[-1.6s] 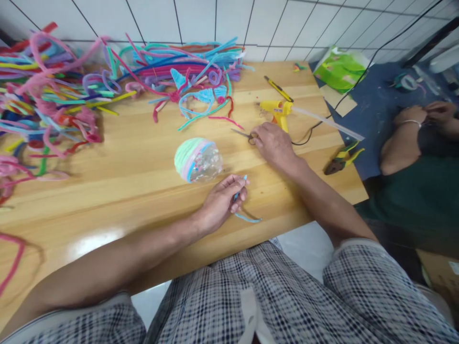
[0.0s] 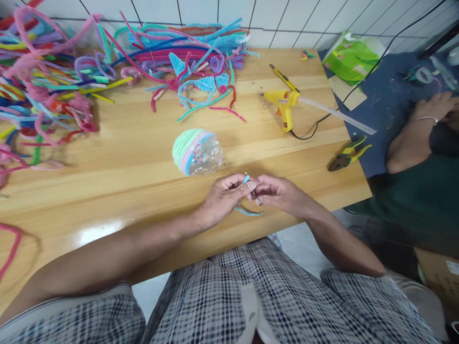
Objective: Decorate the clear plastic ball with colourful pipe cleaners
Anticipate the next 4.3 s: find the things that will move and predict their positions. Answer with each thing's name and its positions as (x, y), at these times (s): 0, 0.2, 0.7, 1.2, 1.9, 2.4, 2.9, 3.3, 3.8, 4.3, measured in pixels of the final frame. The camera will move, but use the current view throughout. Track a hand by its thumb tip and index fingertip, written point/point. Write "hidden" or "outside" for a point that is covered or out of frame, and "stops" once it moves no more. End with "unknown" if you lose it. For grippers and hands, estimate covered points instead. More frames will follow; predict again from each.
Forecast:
small metal scissors: (254, 192) (253, 192) (256, 185) (259, 187) (259, 188) (260, 187) (261, 186) (262, 185) (260, 155) (246, 114)
light blue pipe cleaner: (239, 205) (238, 206) (235, 215) (234, 218) (234, 215) stops
left hand: (263, 182)/(252, 192) (262, 181)/(253, 185) (252, 184)/(249, 191) (252, 187)/(252, 199) (252, 188)/(248, 189) (252, 187)/(253, 190) (252, 187)/(251, 192) (253, 185)/(252, 190) stops
right hand: (253, 201)/(250, 194) (252, 201)/(254, 191) (258, 195)/(256, 185) (262, 197)/(257, 187) (263, 198)/(261, 191) (263, 201)/(260, 189) (265, 199)/(265, 194) (264, 198)/(264, 193) (259, 163)/(263, 161) (245, 118)/(251, 112)

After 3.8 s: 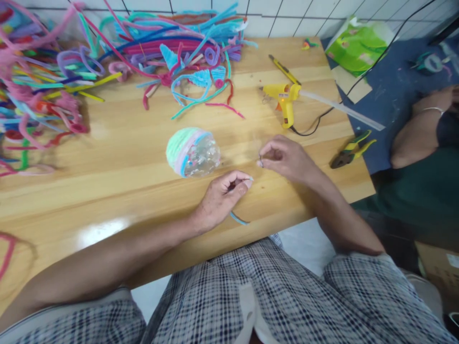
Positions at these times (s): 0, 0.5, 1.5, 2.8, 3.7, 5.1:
small metal scissors: (259, 155) (244, 111) (246, 113) hidden hidden hidden
yellow and green pliers: (351, 151) (351, 151) hidden (232, 28) (209, 59) (222, 66)
light blue pipe cleaner: (232, 212) (232, 214) (233, 210) hidden (175, 22) (195, 48)
right hand: (258, 162)/(262, 159) (244, 114)/(249, 107) unknown

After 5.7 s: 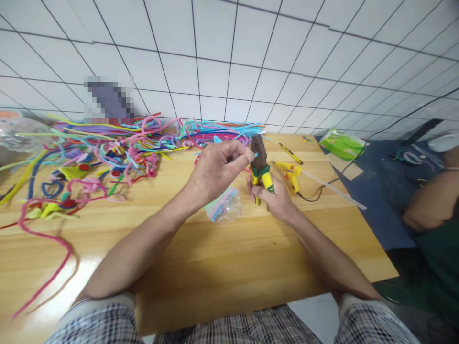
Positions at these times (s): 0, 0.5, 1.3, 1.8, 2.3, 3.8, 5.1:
light blue pipe cleaner: (254, 155) (254, 155) (252, 161) (248, 153) (247, 153) (235, 187) (223, 163)
left hand: (251, 156)/(247, 166) (248, 158)/(247, 166) (247, 164)/(245, 172) (247, 160)/(243, 169) (245, 160)/(242, 168) (253, 164)/(244, 168) (243, 143)/(234, 147)
right hand: (251, 190)/(250, 185) (249, 193)/(244, 187) (254, 182)/(256, 178) (252, 183)/(253, 179) (253, 184)/(252, 178) (255, 180)/(255, 175) (250, 187)/(244, 185)

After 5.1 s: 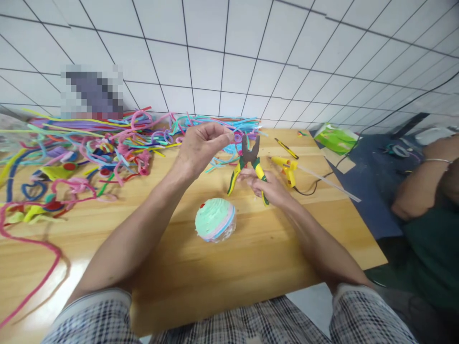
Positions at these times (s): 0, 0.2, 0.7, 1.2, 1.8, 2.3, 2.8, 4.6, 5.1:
yellow and green pliers: (249, 164) (250, 164) (246, 166) (261, 159) (268, 160) (269, 161) (274, 178) (244, 200) (244, 200)
light blue pipe cleaner: (219, 160) (234, 150) (237, 146) hidden hidden hidden (230, 178) (245, 181) (246, 172)
left hand: (238, 138)/(229, 142) (245, 155)/(238, 151) (240, 146)/(236, 150) (255, 151)/(245, 154) (272, 166)/(254, 178) (269, 164)/(252, 177) (245, 156)/(241, 151) (244, 137)/(243, 144) (247, 131)/(247, 143)
right hand: (247, 183)/(240, 182) (247, 183)/(238, 178) (245, 185)/(238, 181) (254, 182)/(248, 172) (254, 183)/(253, 180) (258, 184)/(254, 179) (271, 191)/(272, 189) (238, 152)/(241, 143) (235, 152)/(242, 158)

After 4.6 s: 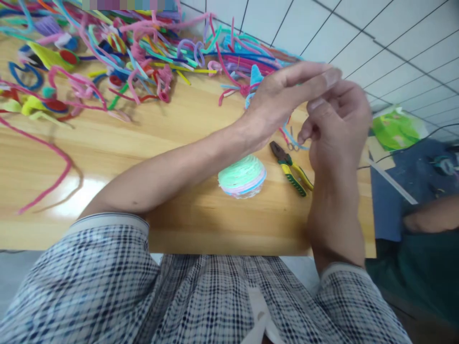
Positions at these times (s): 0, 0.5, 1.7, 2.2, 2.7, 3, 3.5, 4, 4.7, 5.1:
light blue pipe cleaner: (295, 142) (304, 130) (349, 140) (298, 179) (289, 184) (286, 184) (288, 183) (287, 182) (288, 182) (302, 179)
clear plastic ball wrapped in pipe cleaners: (242, 176) (242, 176) (242, 176) (246, 176) (261, 171) (260, 170) (260, 171) (259, 171) (261, 171) (241, 176)
left hand: (331, 74)/(333, 81) (345, 60)/(327, 86) (355, 66)/(341, 98) (246, 197)/(261, 170) (270, 202)/(274, 161) (267, 199)/(272, 159) (258, 190)/(275, 161) (257, 190)/(272, 161) (259, 188)/(274, 160) (271, 189)/(278, 174)
right hand: (307, 97)/(310, 86) (307, 95)/(303, 111) (350, 98)/(359, 97) (286, 176)/(288, 180) (276, 180)/(279, 185) (274, 181)/(275, 184) (273, 180)/(275, 183) (273, 179)/(275, 183) (274, 178)/(274, 183) (288, 175)/(288, 179)

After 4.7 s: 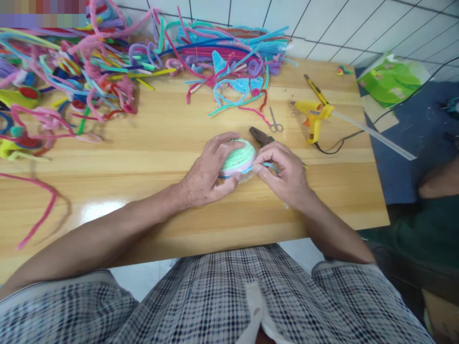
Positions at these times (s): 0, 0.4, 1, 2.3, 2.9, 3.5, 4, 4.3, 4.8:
yellow and green pliers: (263, 138) (263, 138) (263, 138) (322, 120) (267, 114) (268, 121) (271, 121) (269, 121) (267, 122)
light blue pipe cleaner: (267, 165) (276, 159) (278, 148) (221, 69) (232, 55) (246, 76) (255, 87) (254, 94) (258, 98)
clear plastic ball wrapped in pipe cleaners: (237, 161) (217, 170) stops
left hand: (240, 178)/(247, 146) (246, 177)/(250, 160) (269, 130)/(248, 136) (235, 41)/(227, 43) (244, 54)/(231, 60) (248, 84)/(239, 91) (255, 96)/(247, 97) (250, 99)/(250, 106) (252, 103)/(250, 111)
right hand: (252, 165)/(254, 169) (261, 159)/(262, 163) (255, 130)/(261, 132) (297, 138)/(287, 131) (251, 140)/(247, 133) (259, 139)/(257, 130) (259, 139)/(256, 134) (257, 141)/(257, 141) (257, 141)/(256, 139)

